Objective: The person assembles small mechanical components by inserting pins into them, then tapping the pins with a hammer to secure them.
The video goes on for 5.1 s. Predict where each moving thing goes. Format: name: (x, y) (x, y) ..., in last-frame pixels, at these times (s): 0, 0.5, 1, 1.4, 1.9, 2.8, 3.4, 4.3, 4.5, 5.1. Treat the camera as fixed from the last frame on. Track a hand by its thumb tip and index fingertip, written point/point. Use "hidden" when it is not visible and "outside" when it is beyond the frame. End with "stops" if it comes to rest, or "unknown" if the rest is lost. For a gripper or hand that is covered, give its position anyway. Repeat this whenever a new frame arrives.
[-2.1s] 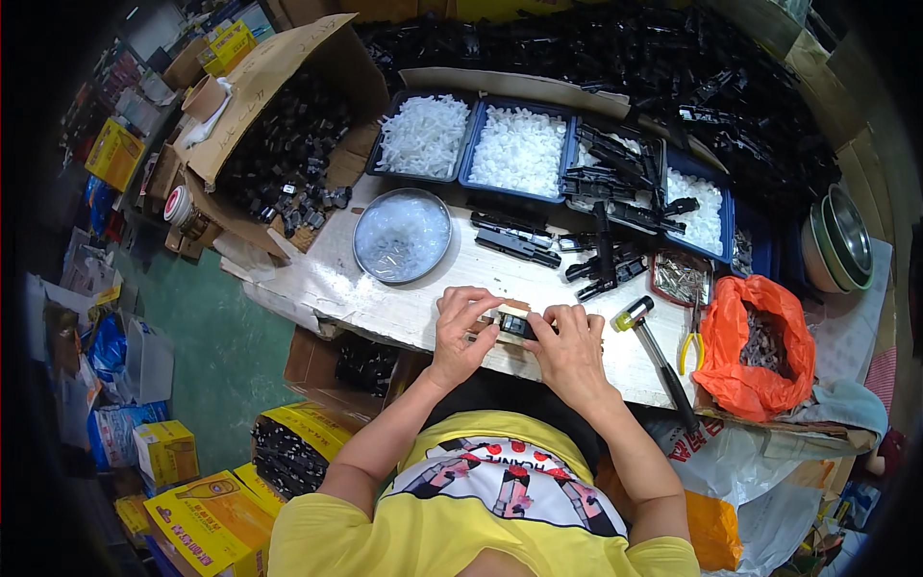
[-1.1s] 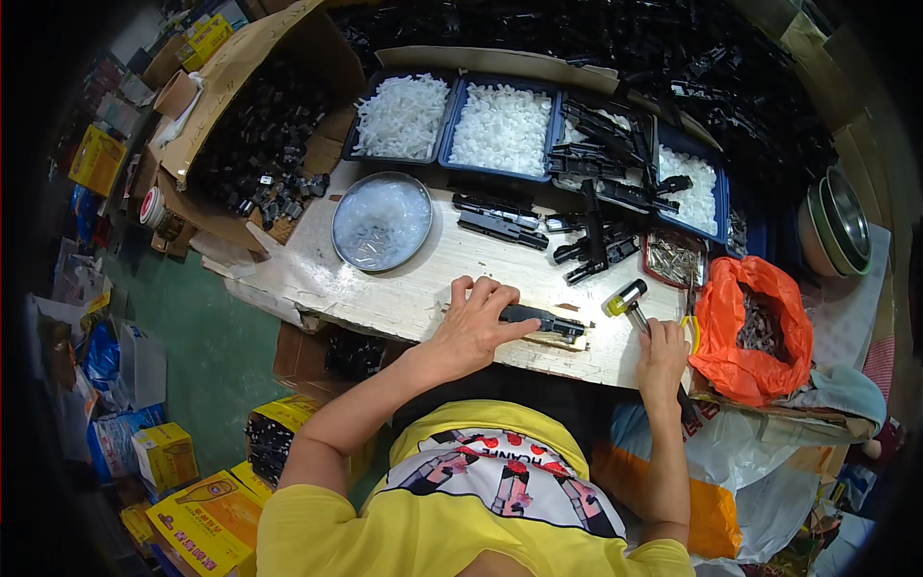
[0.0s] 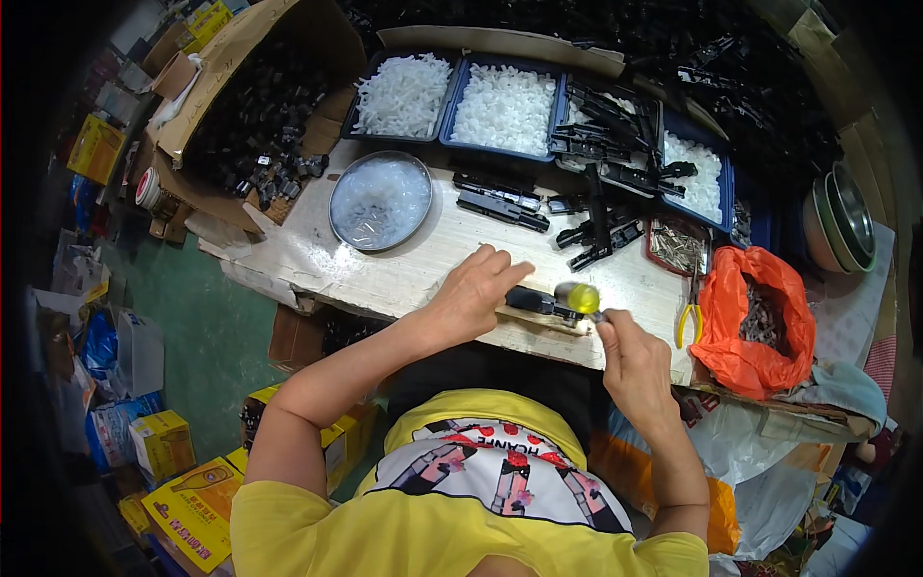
yellow-faced hammer: (620, 342) (588, 314) (572, 316) (665, 349) (652, 349) stops
yellow-handled pliers: (689, 314) (689, 314) (689, 314) (689, 314) (693, 306) (556, 330) (670, 315) (694, 316) stops
black plastic assembly: (539, 303) (521, 301) (521, 301) (546, 305) (524, 262) (501, 304) (332, 322) hidden hidden hidden
black plastic housing: (502, 212) (502, 212) (502, 212) (502, 212) (502, 212) (502, 212) (502, 212) (495, 213) (494, 225) (543, 304)
small black and silver end piece: hidden hidden hidden hidden hidden hidden hidden hidden (292, 210) (463, 291)
left hand: (493, 299)/(533, 274) (494, 310)/(491, 252) (495, 316)/(482, 250) (525, 325)/(540, 273) (510, 238)/(518, 210) (522, 306)/(522, 297) (354, 323)/(345, 304) (321, 202)/(320, 185) (300, 216)/(295, 201) (457, 299)/(463, 284)
right hand: (595, 329)/(606, 336) (548, 292)/(565, 296) (528, 296)/(546, 300) (650, 324)/(654, 324) (685, 315)/(695, 314) (551, 349)/(563, 337) (663, 306)/(669, 312) (506, 220)/(499, 206) (501, 231)/(500, 217) (545, 328)/(530, 303)

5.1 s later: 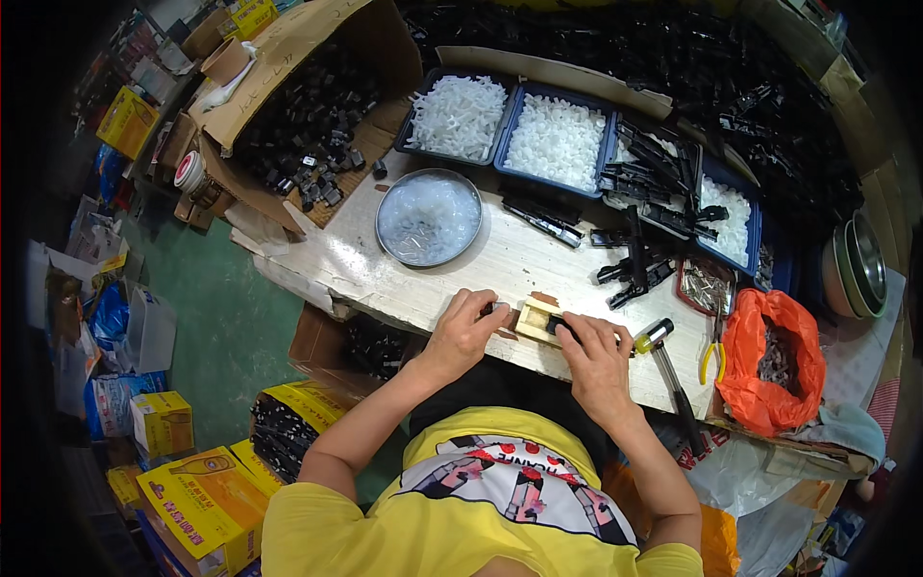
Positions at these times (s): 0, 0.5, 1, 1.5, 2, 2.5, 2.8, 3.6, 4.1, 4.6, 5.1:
small black and silver end piece: (499, 313) (537, 317) (545, 321) (541, 317) stops
small white plastic piece: hidden hidden hidden hidden hidden hidden (545, 122) (591, 304) (579, 302) hidden hidden
left hand: (494, 320)/(503, 307) (529, 325)/(539, 305) (533, 329)/(546, 317) (535, 331)/(542, 314) (536, 321)/(541, 308) (551, 142)/(542, 136) (553, 132)/(554, 123) (587, 309)/(595, 287) (576, 307)/(585, 291) (549, 317)/(558, 302) (547, 326)/(548, 313)
right hand: (576, 355)/(565, 331) (579, 333)/(576, 316) (594, 340)/(594, 326) (588, 347)/(589, 334) (640, 318)/(641, 305) (703, 287)/(709, 279) (709, 286)/(706, 281) (604, 297)/(603, 298) (588, 307)/(593, 299) (568, 329)/(571, 325) (601, 312)/(606, 308)

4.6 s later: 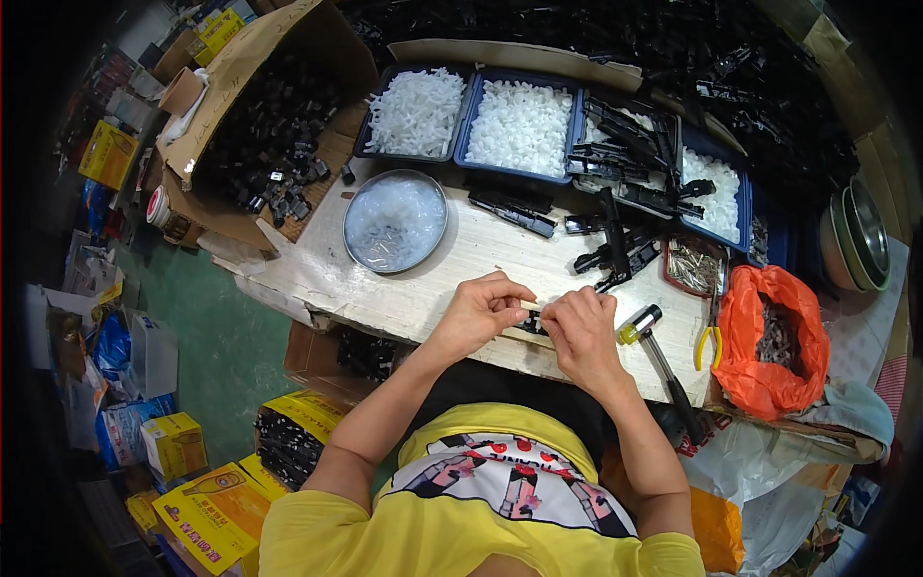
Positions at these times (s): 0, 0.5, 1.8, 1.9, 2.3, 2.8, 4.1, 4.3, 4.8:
small white plastic piece: hidden hidden hidden (601, 181) (597, 269) (582, 312) hidden hidden hidden
thin metal pin: hidden hidden hidden hidden (647, 271) (589, 305) hidden hidden hidden
left hand: (526, 313)/(535, 297) (526, 322)/(526, 308) (584, 194)/(582, 183) (588, 192)/(585, 182) (589, 261)/(595, 255) (574, 311)/(581, 306) (539, 336)/(547, 318) (570, 328)/(578, 311) (713, 214)/(716, 215)
right hand: (548, 324)/(549, 320) (582, 304)/(586, 299) (687, 267)/(685, 261) (688, 265)/(685, 260) (650, 276)/(648, 273) (595, 297)/(591, 298) (581, 332)/(576, 322) (658, 294)/(661, 288) (684, 282)/(682, 273)

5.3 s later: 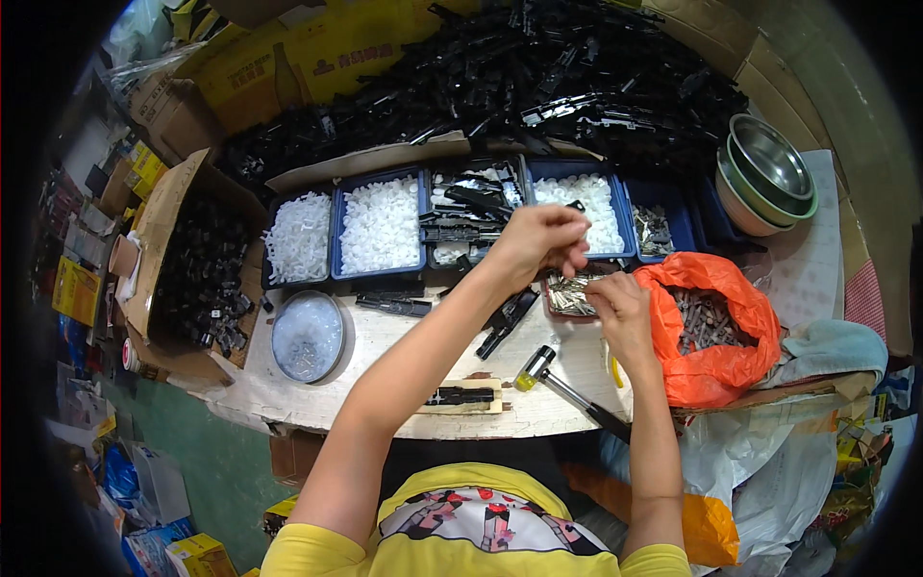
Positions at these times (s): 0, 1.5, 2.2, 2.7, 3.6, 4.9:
small white plastic piece: (584, 229) (460, 365) hidden hidden hidden hidden
thin metal pin: (584, 290) (470, 367) hidden hidden hidden hidden
left hand: (582, 225)/(586, 226) (448, 370)/(446, 362) (448, 400)/(447, 391) (457, 399)/(457, 384) (330, 266)/(318, 255) (292, 265)/(286, 251)
right hand: (590, 300)/(589, 292) (479, 377)/(478, 370) (461, 397)/(462, 391) (639, 323)/(642, 317) (711, 327)/(720, 315) (711, 322)/(719, 314)

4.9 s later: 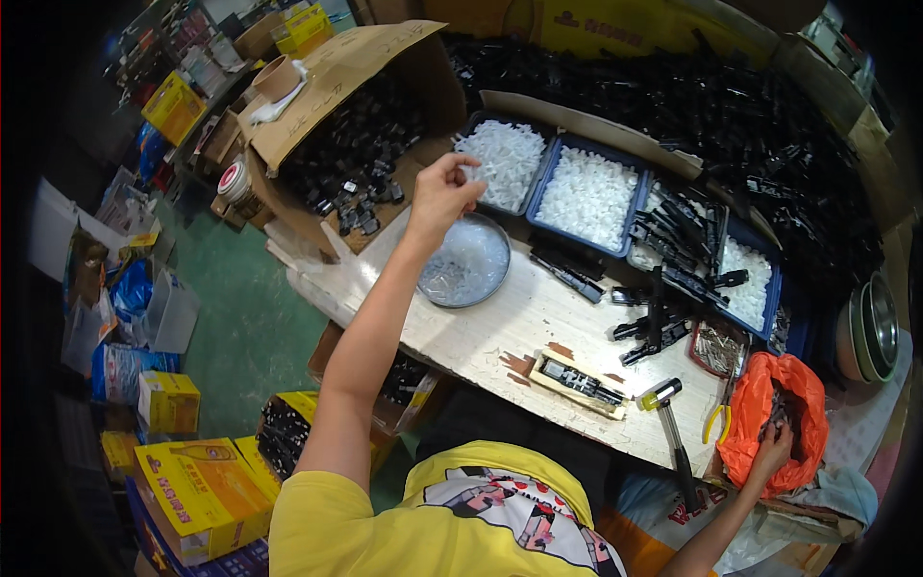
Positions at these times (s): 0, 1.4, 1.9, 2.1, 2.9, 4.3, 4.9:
slim translucent plastic piece: (470, 172) (549, 334) (566, 354) (570, 361) hidden hidden hidden
gray metal strip: hidden (595, 366) (585, 370) (583, 370) (615, 400) (604, 392) (603, 393)
left hand: (483, 187)/(481, 170) (546, 330)/(553, 324) (563, 341)/(569, 341) (572, 348)/(577, 349) (574, 392)/(588, 368) (577, 391)/(582, 376) (573, 389)/(576, 388)
right hand: (772, 426)/(780, 423) (601, 379)/(608, 367) (598, 385)/(599, 375) (599, 387)/(599, 378) (625, 410)/(627, 402) (615, 397)/(621, 401) (616, 389)/(625, 394)

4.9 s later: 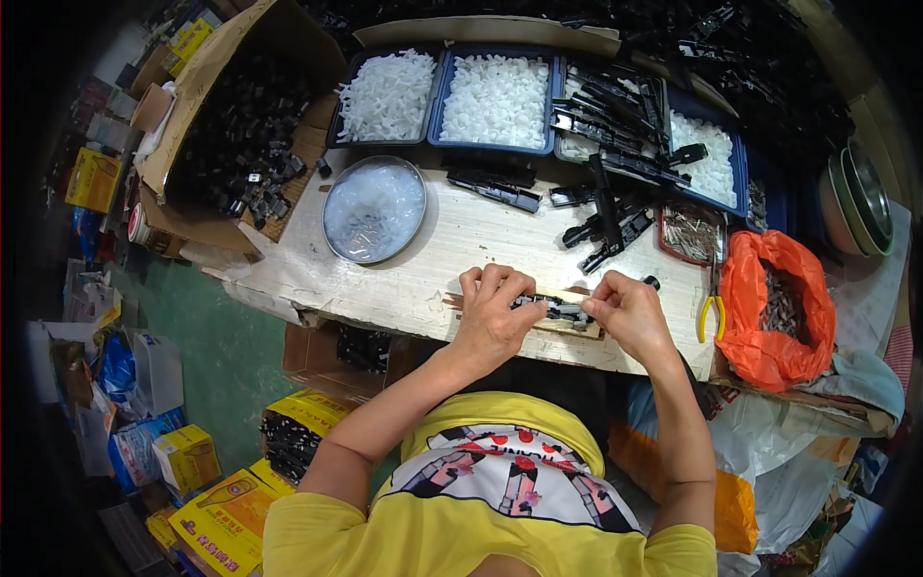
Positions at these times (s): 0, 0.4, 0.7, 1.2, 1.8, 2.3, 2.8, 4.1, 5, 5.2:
yellow-faced hammer: (668, 348) (668, 348) (668, 348) (668, 348) (668, 348) (668, 348) (668, 348) (649, 368) (623, 342) (615, 320)
long black plastic cover: (604, 202) (604, 202) (604, 202) (631, 192) (557, 296) (551, 307) (553, 308) (550, 305) stops
left hand: (536, 314)/(538, 312) (538, 313)/(540, 309) (533, 316)/(538, 312) (532, 315)/(538, 311) (519, 323)/(529, 296) (506, 316)/(529, 303) (510, 315)/(533, 302) (512, 323)/(543, 311) (501, 303)/(534, 265) (502, 306)/(527, 260)
right hand: (586, 302)/(597, 305) (584, 305)/(599, 314) (580, 304)/(592, 305) (611, 204)/(618, 192) (620, 302)/(622, 267) (651, 310)/(653, 297) (661, 318)/(665, 309) (625, 347)/(632, 332) (594, 317)/(595, 299) (587, 304)/(588, 297)

